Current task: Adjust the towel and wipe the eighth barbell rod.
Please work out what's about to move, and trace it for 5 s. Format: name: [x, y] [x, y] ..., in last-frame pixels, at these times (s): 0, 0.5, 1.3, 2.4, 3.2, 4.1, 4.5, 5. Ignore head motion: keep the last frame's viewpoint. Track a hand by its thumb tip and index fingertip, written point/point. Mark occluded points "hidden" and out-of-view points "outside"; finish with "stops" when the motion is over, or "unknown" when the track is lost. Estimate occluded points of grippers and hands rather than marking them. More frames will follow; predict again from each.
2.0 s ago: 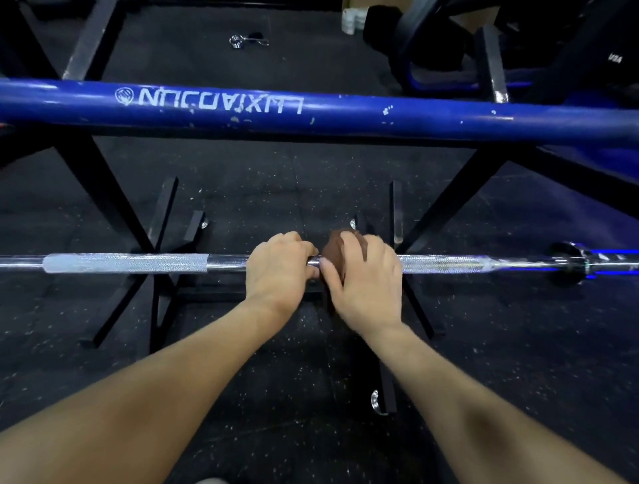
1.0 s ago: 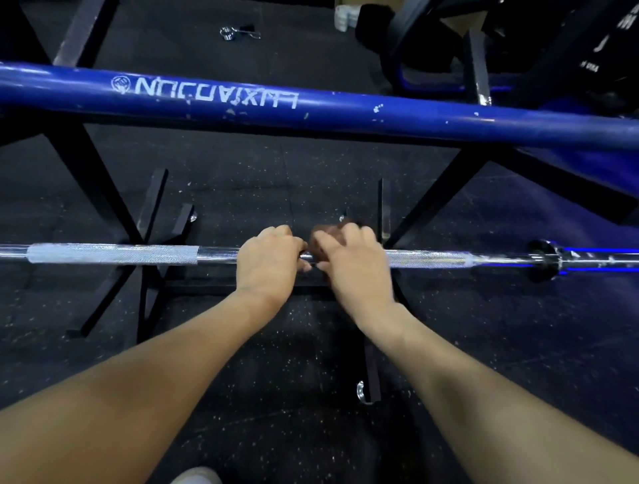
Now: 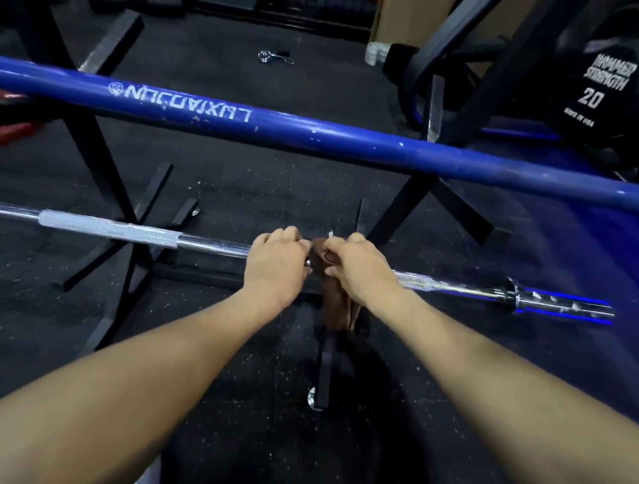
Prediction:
brown towel: [334, 291] [362, 299] [369, 263] [378, 292] [407, 274] [384, 293] stops
left hand: [316, 259]/[314, 242] [327, 263]/[334, 258] [327, 264]/[318, 270] [335, 264]/[327, 255] [362, 273]/[352, 257] [370, 282]/[355, 248] stops
right hand: [329, 266]/[324, 246] [366, 273]/[355, 256] [373, 260]/[383, 244] [381, 270]/[388, 244] [406, 275]/[425, 252] [400, 241]/[402, 244] [391, 247]/[390, 253] [388, 248]/[389, 253]

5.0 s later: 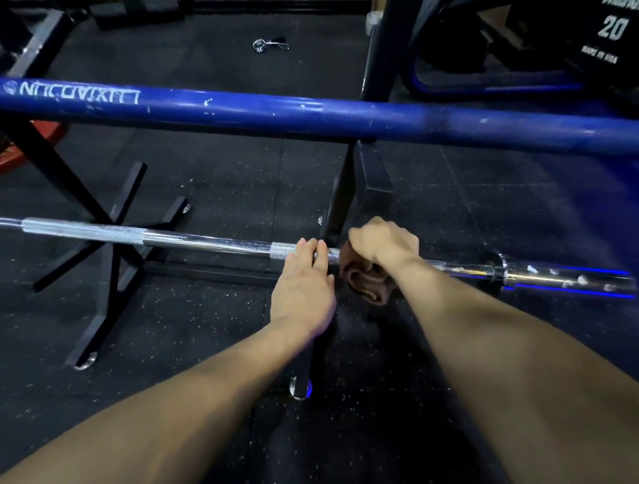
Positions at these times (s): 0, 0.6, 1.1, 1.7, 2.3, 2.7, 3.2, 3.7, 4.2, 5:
brown towel: [364, 275] [400, 274] [372, 251] [362, 280] [366, 274] [368, 273] [369, 251] [374, 253] [396, 251] [377, 264]
left hand: [329, 266]/[318, 232] [329, 267]/[317, 233] [329, 265]/[317, 230] [329, 265]/[318, 230] [330, 265]/[319, 231] [332, 266]/[320, 232] [328, 266]/[319, 231] [326, 263]/[319, 227] [345, 271]/[349, 233] [341, 271]/[348, 232]
right hand: [360, 228]/[366, 233] [413, 251]/[423, 249] [372, 259]/[382, 243] [363, 235]/[368, 235] [366, 227]/[373, 223] [369, 231]/[380, 225] [357, 263]/[380, 230] [371, 275]/[381, 240] [394, 269]/[392, 241] [384, 232]/[388, 231]

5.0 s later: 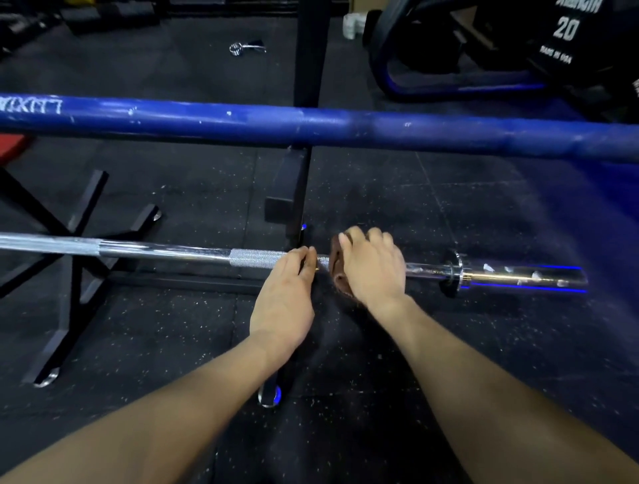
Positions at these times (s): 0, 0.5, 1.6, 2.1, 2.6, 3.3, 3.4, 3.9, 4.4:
brown towel: [339, 267] [400, 258] [347, 253] [407, 257] [408, 319] [415, 279] [410, 299] [386, 265] [435, 300]
left hand: [301, 276]/[308, 236] [297, 279]/[307, 235] [300, 280]/[309, 237] [298, 282]/[308, 236] [300, 281]/[307, 238] [302, 282]/[308, 238] [302, 281]/[308, 237] [305, 282]/[309, 236] [366, 285]/[381, 234]
right hand: [344, 235]/[351, 234] [389, 265]/[400, 250] [340, 282]/[346, 244] [428, 291]/[421, 257] [408, 314]/[433, 280] [428, 297]/[434, 254] [425, 318]/[439, 271] [386, 293]/[398, 255] [446, 315]/[441, 279]

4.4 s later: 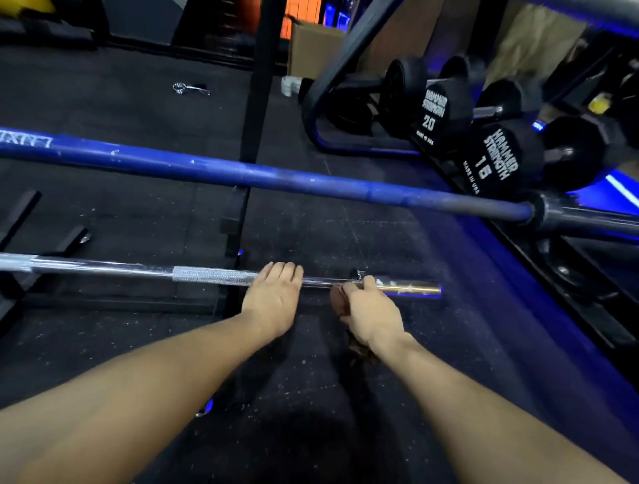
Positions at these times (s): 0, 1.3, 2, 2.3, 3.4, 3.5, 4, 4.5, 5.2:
brown towel: [341, 303] [358, 277] [379, 261] [401, 272] [444, 282] [430, 268] [404, 274] [428, 293] [382, 270]
chrome barbell rod: [110, 269] [245, 280] [258, 281] stops
left hand: [290, 293]/[302, 254] [352, 283]/[354, 278] [360, 284]/[354, 271] [359, 282]/[353, 267] [358, 266]/[349, 278] [359, 266]/[350, 267] [362, 281]/[356, 259] [362, 272]/[352, 261] [356, 261]/[348, 270]
right hand: [348, 313]/[346, 288] [370, 256]/[364, 261] [373, 278]/[364, 269] [404, 275]/[398, 269] [443, 283]/[453, 273] [412, 288]/[434, 267] [393, 278]/[391, 269] [440, 275]/[439, 274] [371, 278]/[370, 269]

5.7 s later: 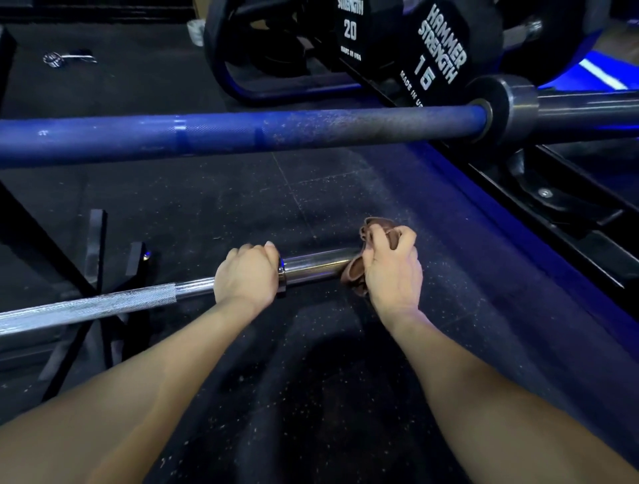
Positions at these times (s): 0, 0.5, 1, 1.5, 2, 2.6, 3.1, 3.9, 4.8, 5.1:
brown towel: [365, 254] [380, 267] [306, 244] [358, 241] [401, 276] [309, 244] [355, 246] [289, 249] [403, 268] [321, 248]
left hand: [260, 250]/[262, 259] [278, 258]/[261, 237] [272, 264]/[266, 259] [270, 252]/[268, 253] [262, 239]/[263, 259] [278, 283]/[269, 251] [281, 275]/[266, 245] [267, 253]/[264, 251] [270, 246]/[267, 252] [277, 282]/[272, 250]
right hand: [369, 247]/[375, 229] [388, 251]/[407, 236] [285, 263]/[292, 239] [355, 254]/[360, 237] [414, 258]/[423, 266] [301, 248]/[303, 242] [359, 232]/[360, 234] [281, 263]/[294, 240] [419, 244]/[432, 243] [316, 244]/[336, 231]

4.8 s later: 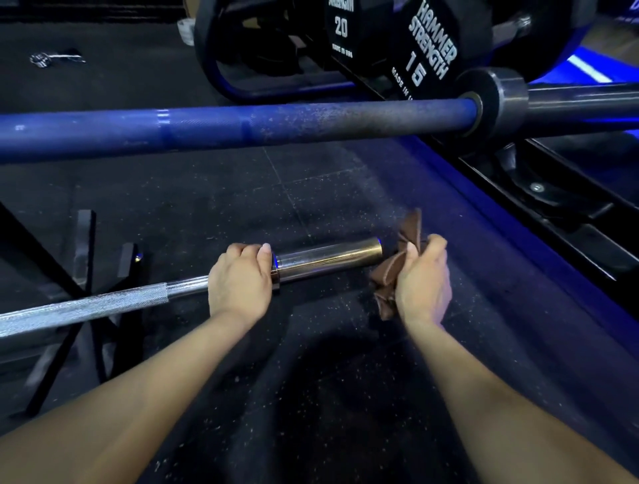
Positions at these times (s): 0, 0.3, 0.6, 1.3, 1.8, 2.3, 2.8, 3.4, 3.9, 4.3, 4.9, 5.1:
brown towel: [397, 264] [314, 246] [295, 245] [382, 285] [335, 238] [383, 270] [267, 266] [276, 310] [280, 307] [280, 321] [281, 323] [310, 309]
chrome barbell rod: [150, 295] [147, 297] [147, 296] [150, 295] [151, 295] [149, 296] [135, 299] [133, 299] [137, 299] [114, 301] [139, 299] [139, 300]
left hand: [263, 245]/[260, 251] [271, 281]/[266, 249] [266, 280]/[265, 253] [256, 242]/[254, 253] [268, 268]/[260, 246] [262, 254]/[258, 242] [242, 259]/[256, 247] [271, 255]/[267, 240] [273, 263]/[274, 242] [275, 237]/[270, 252] [267, 241]/[266, 254] [263, 248]/[257, 236]
right hand: [413, 241]/[426, 239] [309, 242]/[330, 228] [289, 261]/[300, 236] [413, 269]/[417, 280] [325, 252]/[348, 234] [410, 243]/[423, 247] [256, 259]/[277, 231] [261, 313]/[285, 300] [263, 308]/[284, 300] [270, 302]/[287, 295] [270, 304]/[286, 297] [310, 293]/[333, 283]

